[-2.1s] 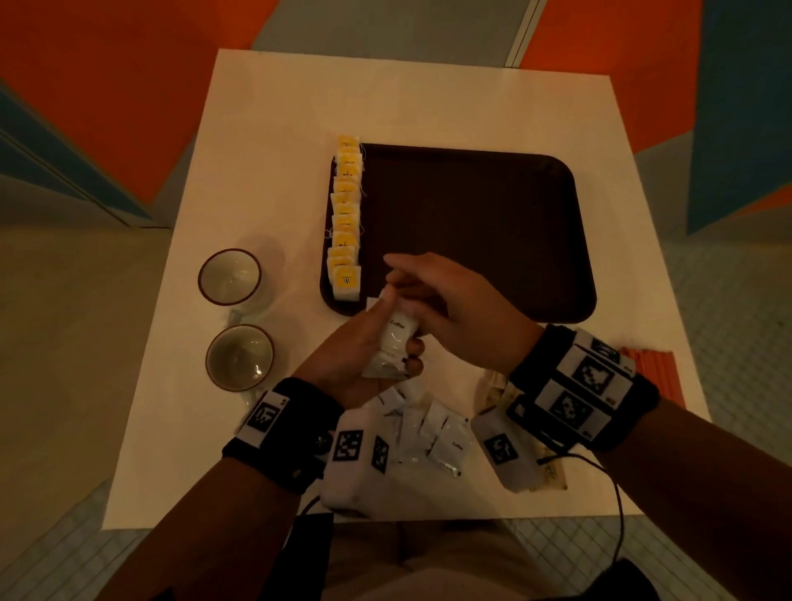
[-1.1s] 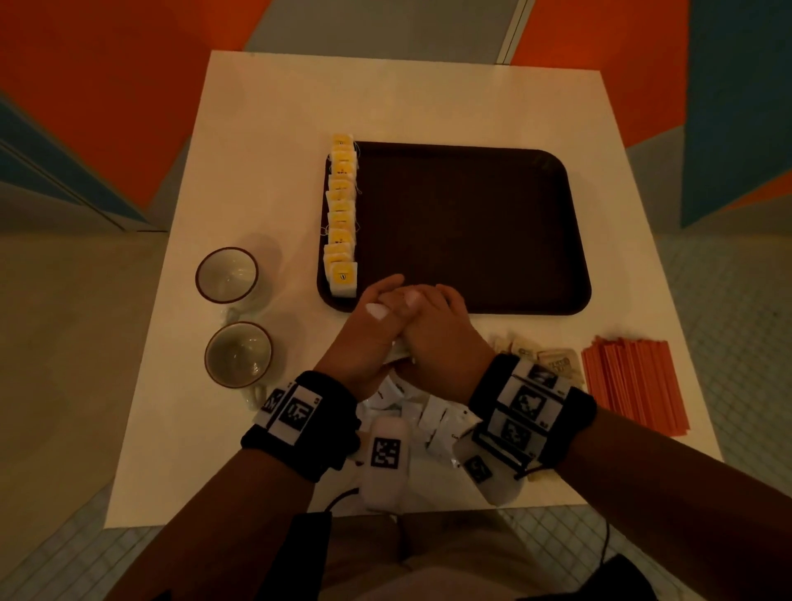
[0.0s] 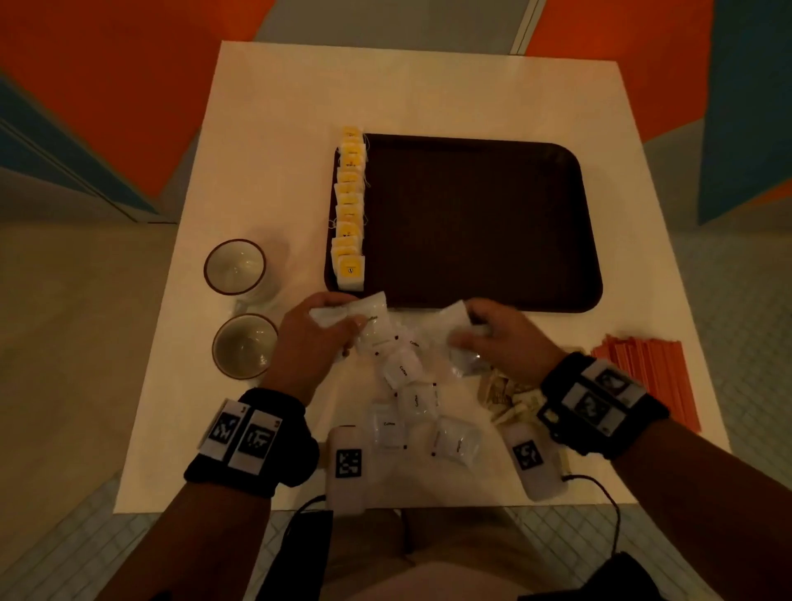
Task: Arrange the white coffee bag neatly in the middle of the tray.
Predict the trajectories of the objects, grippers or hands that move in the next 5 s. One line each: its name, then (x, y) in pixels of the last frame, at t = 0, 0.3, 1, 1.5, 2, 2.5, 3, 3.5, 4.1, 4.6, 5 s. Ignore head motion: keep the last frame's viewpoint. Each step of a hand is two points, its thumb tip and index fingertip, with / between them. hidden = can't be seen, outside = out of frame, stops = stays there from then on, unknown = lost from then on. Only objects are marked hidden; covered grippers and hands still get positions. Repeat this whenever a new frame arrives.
stack of white coffee bags: (346, 312) (357, 302) (354, 282) (372, 288) (400, 348) (411, 339) (403, 341) (399, 315) (397, 289) (376, 253) (358, 282)
left hand: (362, 314)/(355, 302) (388, 296)/(388, 281) (377, 273)/(383, 253) (391, 273)/(390, 253) (391, 288)/(433, 313) (445, 327)/(445, 314) (430, 338)/(444, 308) (432, 318)/(407, 257) (386, 240)/(401, 245) (372, 220)/(387, 216) (375, 250)/(385, 247)
right hand: (449, 333)/(444, 321) (422, 315)/(408, 296) (406, 320)/(411, 293) (402, 319)/(410, 291) (444, 259)/(441, 257) (405, 293)/(396, 291) (392, 382)/(376, 284) (380, 344)/(386, 294) (389, 292)/(393, 257) (387, 240)/(392, 227) (407, 135)/(423, 117)

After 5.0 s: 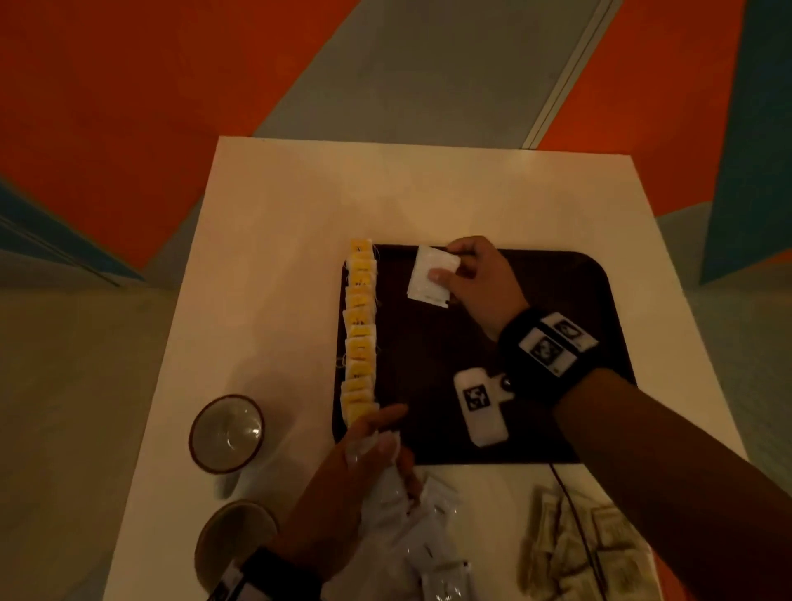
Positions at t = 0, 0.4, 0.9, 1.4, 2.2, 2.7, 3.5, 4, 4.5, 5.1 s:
stack of white coffee bags: (380, 477) (370, 460) (377, 465) (374, 432) (380, 430) (380, 417) (363, 430) (364, 430) (367, 434) (373, 433)
pair of white coffee bags: (432, 276) (399, 267) (393, 271) (392, 265) stops
pair of white coffee bags: hidden hidden hidden hidden hidden (394, 398) (398, 296) (398, 307) (395, 311) (395, 301)
left hand: (401, 446)/(407, 412) (388, 421)/(399, 411) (396, 419)/(406, 408) (355, 395)/(392, 381) (349, 380)/(385, 371) (337, 377)/(389, 373) (339, 388)/(377, 377) (342, 387)/(378, 379) (339, 384)/(378, 379) (324, 379)/(386, 373)
right hand: (429, 273)/(446, 255) (396, 262)/(412, 246) (390, 277)/(399, 251) (395, 299)/(390, 281) (373, 438)/(359, 387) (378, 406)/(370, 377) (392, 295)/(392, 272) (396, 308)/(396, 282) (397, 303)/(405, 286) (368, 442)/(358, 404)

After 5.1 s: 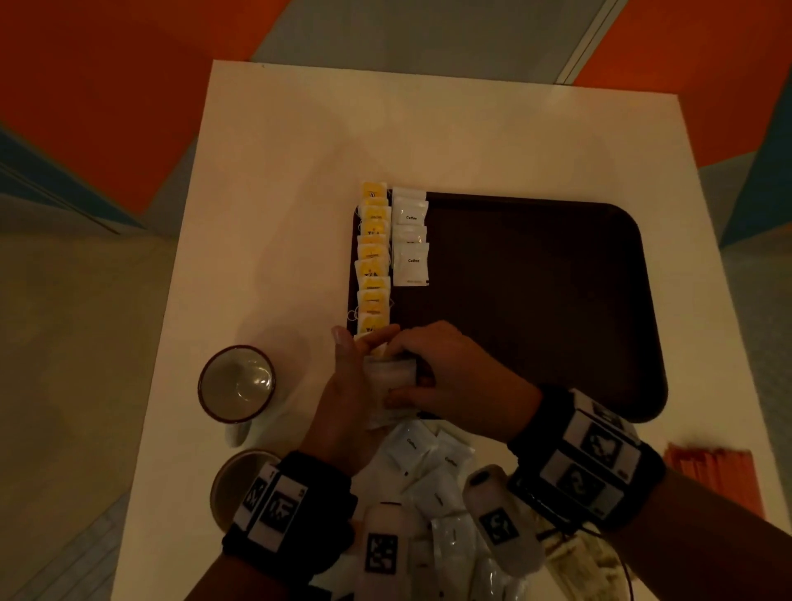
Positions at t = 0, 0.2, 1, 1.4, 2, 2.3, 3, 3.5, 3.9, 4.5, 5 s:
stack of white coffee bags: (390, 388) (395, 375) hidden hidden hidden hidden hidden (410, 312) stops
stack of white coffee bags: hidden hidden hidden hidden hidden hidden hidden hidden hidden (407, 442) (408, 486)

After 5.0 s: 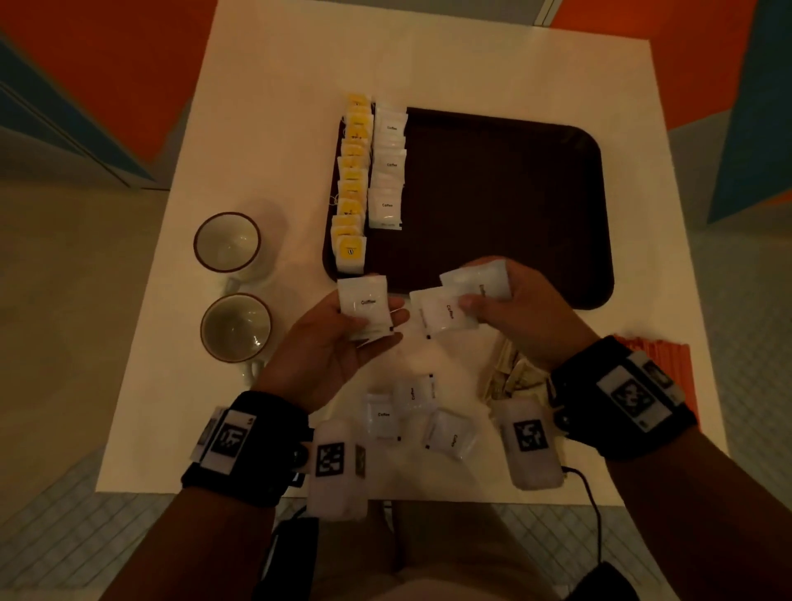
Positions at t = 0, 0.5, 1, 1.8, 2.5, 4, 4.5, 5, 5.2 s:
stack of white coffee bags: (365, 307) (408, 341) (390, 323) (401, 316) (344, 377) (348, 323) (337, 292) (361, 263) (375, 269)
white coffee bag: (382, 416) (382, 416) (382, 416) (382, 416) (382, 416) (380, 355) hidden hidden hidden
white coffee bag: (415, 393) (415, 393) (415, 393) (415, 393) (412, 390) (430, 334) (405, 278) (394, 260) (455, 200)
white coffee bag: (450, 434) (450, 434) (450, 434) (450, 434) (450, 434) (459, 326) (441, 279) (421, 265) (490, 214)
left hand: (364, 317)/(383, 285) (424, 332)/(448, 315) (410, 349)/(422, 275) (387, 271)/(443, 286) (369, 385)/(363, 375) (365, 333)/(367, 326) (356, 266)/(373, 267) (382, 257)/(408, 241) (392, 265)/(406, 233)
right hand: (457, 294)/(457, 272) (418, 297)/(417, 265) (497, 264)/(502, 231) (457, 280)/(456, 265) (410, 408)/(409, 368) (445, 340)/(459, 338) (420, 303)/(419, 287) (404, 280)/(412, 274) (466, 223)/(474, 220)

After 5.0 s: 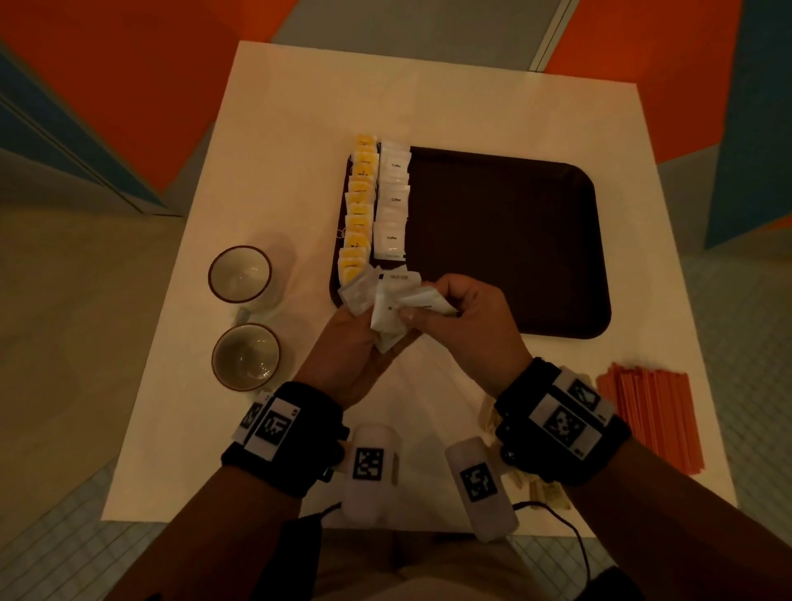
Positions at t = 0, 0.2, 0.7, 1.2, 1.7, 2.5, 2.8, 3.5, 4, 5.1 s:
stack of white coffee bags: (368, 297) (381, 303) (383, 298) (383, 299) (361, 275) (351, 290) (376, 309) (375, 302) (382, 289) (393, 309)
white coffee bag: (398, 295) (456, 238) (465, 245) (463, 310) (423, 275) (375, 317) (387, 319) hidden hidden hidden
white coffee bag: (424, 300) (489, 251) (503, 258) (438, 296) (467, 288) (431, 300) (439, 299) (407, 300) (413, 286) hidden
left hand: (387, 292)/(412, 277) (397, 300)/(410, 269) (414, 275)/(424, 284) (420, 278)/(434, 281) (405, 275)/(410, 262) (374, 269)/(382, 256) (354, 256)/(405, 274) (351, 250)/(403, 259) (400, 271)/(389, 252) (420, 282)/(448, 288)
right hand: (408, 314)/(415, 309) (466, 261)/(474, 258) (477, 269)/(482, 263) (450, 305)/(454, 295) (436, 307)/(441, 291) (437, 316)/(434, 282) (450, 296)/(426, 291) (439, 310)/(431, 310) (418, 308)/(435, 277) (402, 364)/(390, 274)

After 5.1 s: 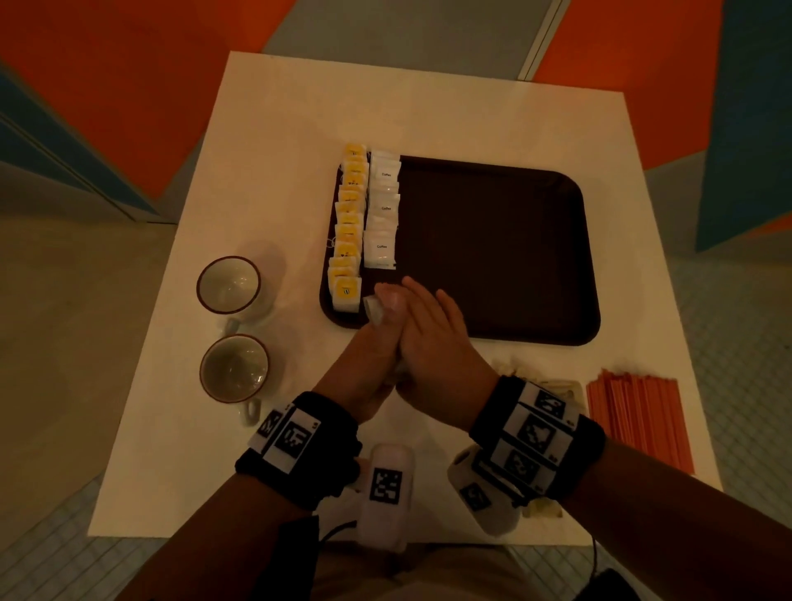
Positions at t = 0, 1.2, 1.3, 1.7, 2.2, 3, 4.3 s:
stack of white coffee bags: (381, 320) (377, 300) (375, 300) (366, 294) (343, 307) (343, 317) (344, 318)
small bunch of white coffee bags: hidden hidden hidden (377, 297) (407, 262) (382, 271) (379, 281)
left hand: (406, 294)/(436, 299) (380, 280)/(404, 290) (375, 272)/(401, 285) (351, 262)/(387, 273) (330, 273)/(366, 292) (332, 286)/(364, 305) (335, 289)/(365, 301)
right hand: (391, 374)/(378, 284) (391, 301)/(383, 289) (398, 288)/(385, 288) (374, 303)/(378, 284) (413, 266)/(416, 253) (386, 274)/(402, 264) (390, 266)/(394, 249)

